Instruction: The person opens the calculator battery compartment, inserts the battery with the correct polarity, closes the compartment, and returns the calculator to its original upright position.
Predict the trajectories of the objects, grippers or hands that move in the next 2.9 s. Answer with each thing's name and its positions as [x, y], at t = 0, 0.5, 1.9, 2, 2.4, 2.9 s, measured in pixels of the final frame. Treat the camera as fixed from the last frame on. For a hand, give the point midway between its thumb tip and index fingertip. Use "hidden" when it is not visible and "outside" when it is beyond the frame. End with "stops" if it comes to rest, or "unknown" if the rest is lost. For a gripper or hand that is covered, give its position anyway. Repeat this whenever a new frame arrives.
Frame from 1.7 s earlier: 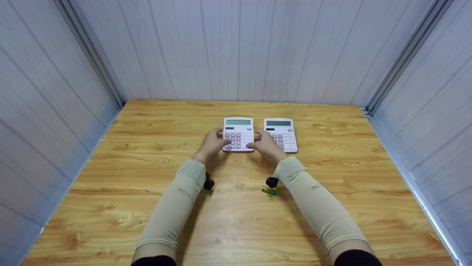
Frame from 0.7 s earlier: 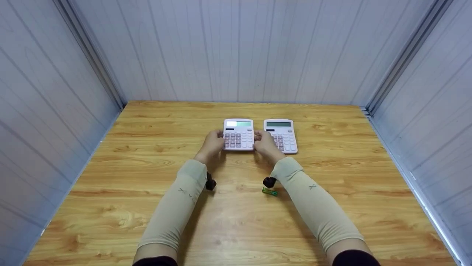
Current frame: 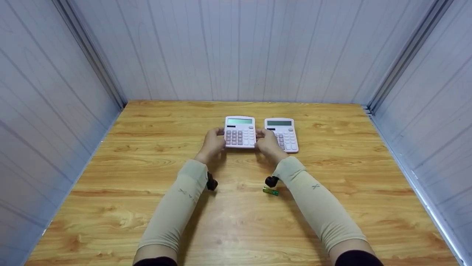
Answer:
pink and white calculator: [240, 132] [241, 131] [247, 127] [247, 128] [248, 130] [251, 138]
left hand: [222, 135] [223, 134] [228, 132] [229, 132] [230, 133] [234, 137]
right hand: [254, 138] [256, 138] [260, 138] [260, 138] [265, 132] [271, 129]

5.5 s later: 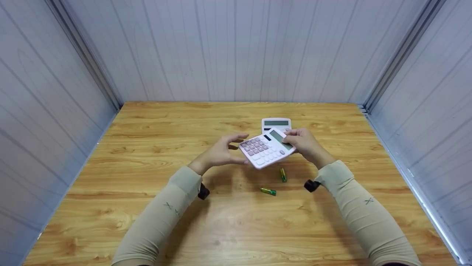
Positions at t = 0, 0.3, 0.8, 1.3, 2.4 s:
right hand: [279, 138] [278, 139] [276, 140] [276, 139] [283, 122]

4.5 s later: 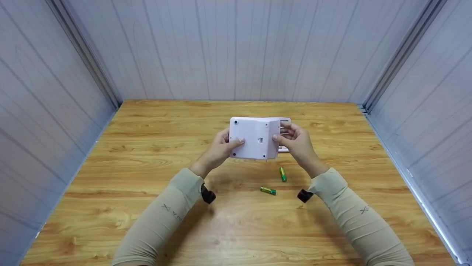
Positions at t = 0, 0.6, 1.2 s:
right hand: [273, 129] [270, 128] [262, 130]

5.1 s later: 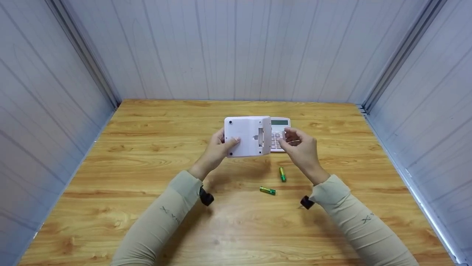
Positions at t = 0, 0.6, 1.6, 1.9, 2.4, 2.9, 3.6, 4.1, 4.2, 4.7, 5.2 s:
small pale pink battery cover: [284, 136] [293, 141] [305, 153] [308, 157] [311, 163] [311, 165] [312, 166] [312, 165] [318, 170] stops
right hand: [279, 134] [289, 139] [302, 153] [304, 156] [307, 162] [307, 166] [308, 166] [307, 163] [307, 161] [300, 160] [292, 160]

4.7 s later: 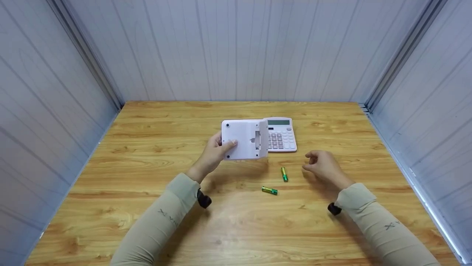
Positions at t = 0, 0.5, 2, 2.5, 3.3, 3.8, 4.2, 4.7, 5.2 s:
green and gold battery: [285, 174] [285, 174] [284, 173] [284, 171] [283, 154] [283, 151] [281, 150] [278, 149] [274, 146]
right hand: [302, 160] [294, 160] [279, 171] [280, 170] [280, 153] [279, 149] [277, 148] [275, 146] [271, 143]

